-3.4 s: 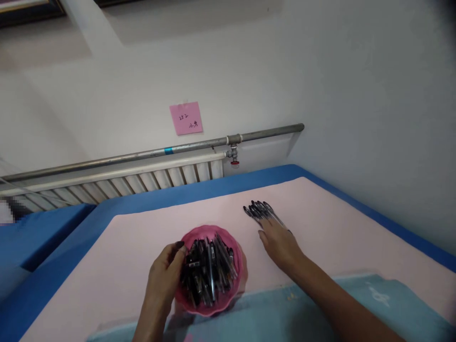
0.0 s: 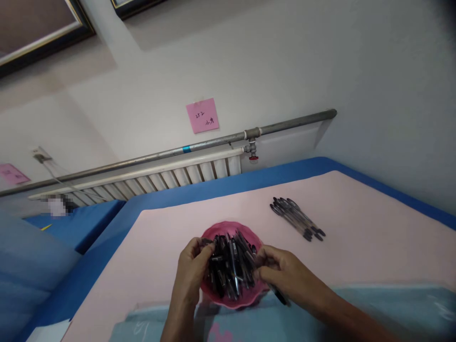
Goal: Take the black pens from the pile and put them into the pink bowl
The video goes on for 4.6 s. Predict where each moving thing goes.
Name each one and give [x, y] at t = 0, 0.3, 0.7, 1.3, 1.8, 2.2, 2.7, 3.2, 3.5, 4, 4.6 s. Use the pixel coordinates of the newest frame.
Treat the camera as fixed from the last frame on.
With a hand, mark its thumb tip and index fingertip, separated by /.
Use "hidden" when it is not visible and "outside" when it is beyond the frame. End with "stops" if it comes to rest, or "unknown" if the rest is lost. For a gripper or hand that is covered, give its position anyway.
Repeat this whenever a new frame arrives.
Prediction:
black pen with clear barrel: [265, 276] [261, 251] [262, 245] [262, 246] [267, 239] [253, 276] [242, 273] [241, 274] [255, 265] [242, 277] hidden
left hand: [214, 240]/[209, 248] [235, 252]/[231, 265] [255, 268]/[253, 286] [257, 272]/[252, 281] [250, 275]/[247, 290] [234, 253]/[235, 262] [224, 238]/[217, 256] [192, 232]/[188, 248] [179, 230]/[176, 248] [221, 237]/[220, 252] [210, 240]/[201, 261]
right hand: [257, 273]/[259, 270] [255, 250]/[262, 253] [256, 245]/[262, 250] [257, 245]/[260, 248] [261, 241]/[265, 245] [251, 276]/[254, 279] [250, 284]/[250, 283] [261, 288]/[256, 287] [266, 272]/[265, 276] [247, 286]/[241, 282] [273, 239]/[266, 237]

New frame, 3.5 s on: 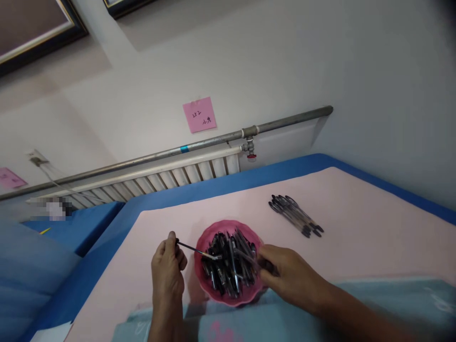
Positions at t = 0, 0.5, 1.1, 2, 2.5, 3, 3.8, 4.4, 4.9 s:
black pen with clear barrel: [255, 263] [242, 276] hidden hidden hidden hidden hidden hidden hidden
black pen with clear barrel: hidden hidden hidden [251, 275] [263, 275] [251, 282] [249, 283] [251, 282] [262, 278]
left hand: [179, 230]/[176, 248] [221, 236]/[220, 251] [210, 240]/[201, 261] [223, 238]/[223, 245] [211, 241]/[209, 245] [226, 240]/[223, 250] [223, 239]/[220, 250] [227, 239]/[224, 250] [212, 237]/[209, 244]
right hand: [266, 270]/[264, 273] [247, 284]/[241, 281] [272, 237]/[265, 235] [263, 278]/[249, 274] [265, 275]/[258, 271] [257, 288]/[253, 280] [250, 284]/[250, 279] [249, 284]/[251, 277] [254, 278]/[257, 271]

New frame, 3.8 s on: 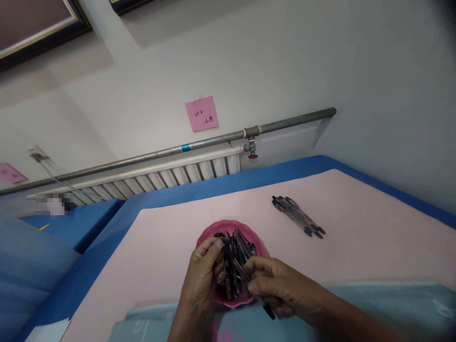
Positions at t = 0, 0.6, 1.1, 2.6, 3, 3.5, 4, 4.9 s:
black pen with clear barrel: [249, 283] [251, 282] [262, 279] [264, 243] [264, 242] [264, 246] [250, 281] hidden
left hand: [223, 239]/[221, 250] [227, 239]/[224, 250] [213, 237]/[209, 243] [255, 267]/[257, 285] [256, 264]/[256, 283] [236, 258]/[235, 270] [231, 246]/[230, 252] [209, 237]/[208, 240]
right hand: [250, 284]/[250, 280] [249, 284]/[251, 278] [254, 278]/[257, 272] [256, 245]/[262, 249] [258, 245]/[258, 246] [258, 246]/[260, 247] [253, 292]/[253, 290] [270, 236]/[263, 231]

